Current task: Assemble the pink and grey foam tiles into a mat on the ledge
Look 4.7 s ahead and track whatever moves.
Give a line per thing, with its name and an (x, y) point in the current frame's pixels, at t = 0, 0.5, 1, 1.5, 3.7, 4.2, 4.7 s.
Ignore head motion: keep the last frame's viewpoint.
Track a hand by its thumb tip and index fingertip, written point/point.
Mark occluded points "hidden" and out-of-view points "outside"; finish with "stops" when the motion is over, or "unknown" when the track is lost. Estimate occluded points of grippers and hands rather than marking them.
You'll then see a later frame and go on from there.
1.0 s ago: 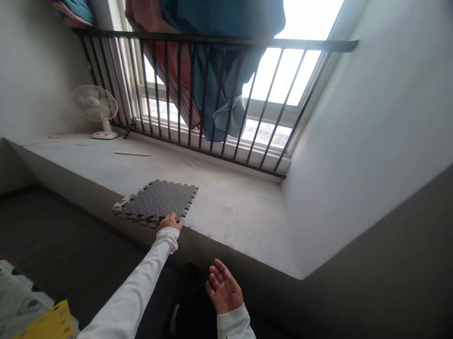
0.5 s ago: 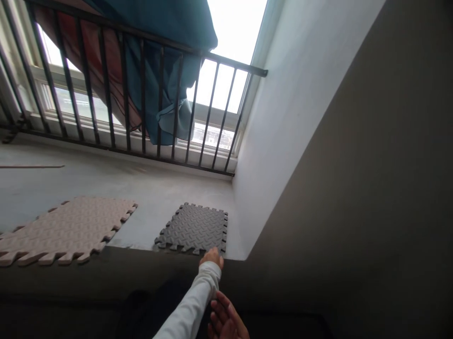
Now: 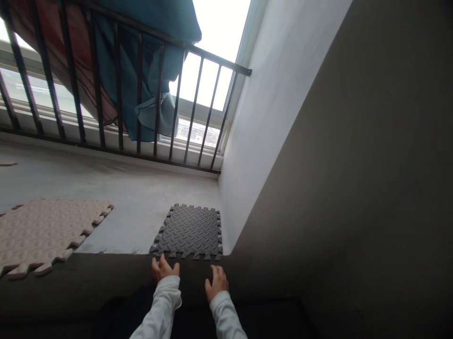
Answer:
pink foam tile: (46, 234) (46, 234) (46, 234) (46, 234) (79, 217) (139, 213) (135, 216)
left hand: (172, 260)/(162, 253) (177, 261)/(173, 256) (180, 261)/(177, 253) (189, 272)/(183, 254) (111, 236)/(109, 229) (159, 242)/(164, 234) (150, 249)/(156, 242)
right hand: (208, 281)/(209, 266) (215, 278)/(214, 255) (216, 276)/(216, 251) (208, 279)/(212, 247) unknown

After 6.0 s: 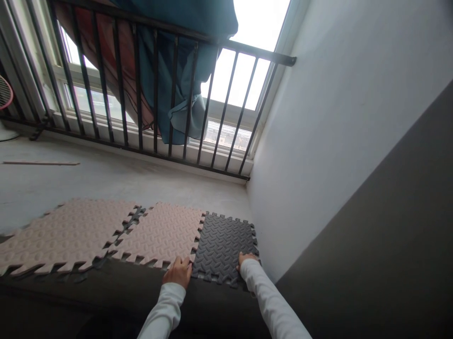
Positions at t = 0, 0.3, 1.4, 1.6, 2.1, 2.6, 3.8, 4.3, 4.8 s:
pink foam tile: (67, 234) (67, 234) (67, 234) (67, 234) (67, 234) (67, 234) (67, 234) (67, 234) (76, 223)
left hand: (188, 263)/(189, 261) (186, 264)/(190, 260) (183, 265)/(186, 261) (183, 265)/(186, 261) (184, 264)/(189, 254) (198, 253)/(196, 238) (201, 228)/(204, 222) (202, 227)/(206, 217) (112, 252)/(107, 247)

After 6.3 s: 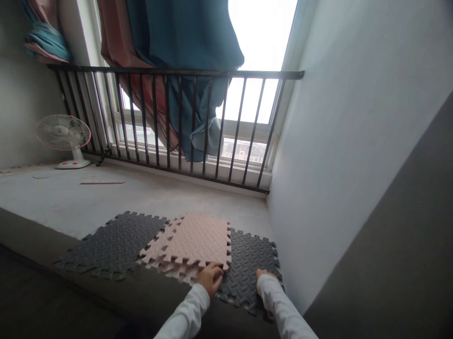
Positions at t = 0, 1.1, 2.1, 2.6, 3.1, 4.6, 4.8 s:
pink foam tile: (200, 239) (212, 238) (244, 218) stops
left hand: (215, 273)/(218, 273) (174, 281)/(177, 253) (174, 276)/(177, 268) (175, 273)/(177, 262) (174, 275)/(176, 267) stops
right hand: (258, 293)/(256, 277) (228, 267)/(229, 258) (260, 235)/(258, 235) (260, 235)/(260, 234) (255, 233)/(259, 233) (218, 233)/(224, 227) (229, 226)/(240, 222)

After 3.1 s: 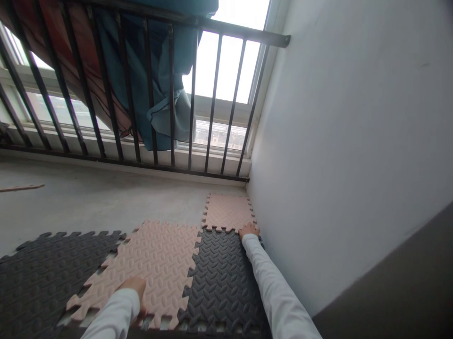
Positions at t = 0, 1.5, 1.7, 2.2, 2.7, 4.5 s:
grey foam tile: (50, 278) (50, 278) (50, 278) (50, 278) (50, 278) (1, 263)
left hand: (137, 317)/(141, 299) (134, 317)/(142, 297) (134, 317)/(141, 301) (136, 316)/(141, 298) (136, 318)/(141, 298) outside
right hand: (239, 228)/(243, 227) (198, 238)/(204, 227) (211, 227)/(222, 219) (234, 234)/(249, 229) (197, 236)/(206, 225) (193, 320)/(190, 310)

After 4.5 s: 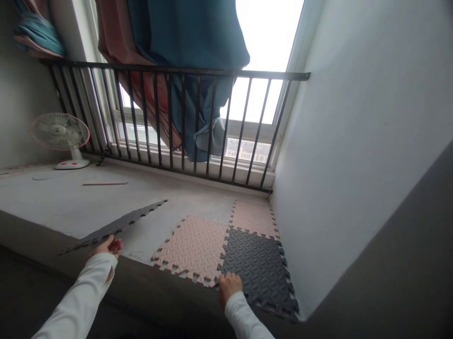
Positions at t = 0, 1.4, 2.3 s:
grey foam tile: (115, 227) (179, 242) (211, 214)
left hand: (118, 236)/(116, 238) (190, 264)/(188, 264) (225, 236)/(225, 237)
right hand: (224, 287)/(222, 282) (231, 285)/(235, 280) (259, 267)/(259, 245)

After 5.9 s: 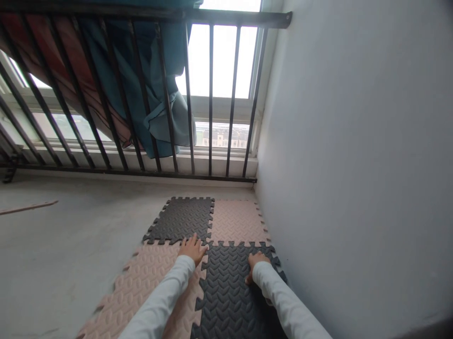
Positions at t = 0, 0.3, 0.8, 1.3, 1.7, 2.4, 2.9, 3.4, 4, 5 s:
left hand: (205, 248)/(198, 240) (195, 247)/(186, 240) (170, 247)/(162, 236) (169, 266)/(154, 249) stops
right hand: (248, 289)/(250, 253) (248, 289)/(251, 251) (249, 289)/(250, 253) (235, 268)/(237, 244) (201, 214)/(211, 203) (207, 205)/(214, 198) (211, 211)/(211, 205) (213, 212)/(212, 211) (211, 222)/(209, 223) (200, 260)/(199, 254)

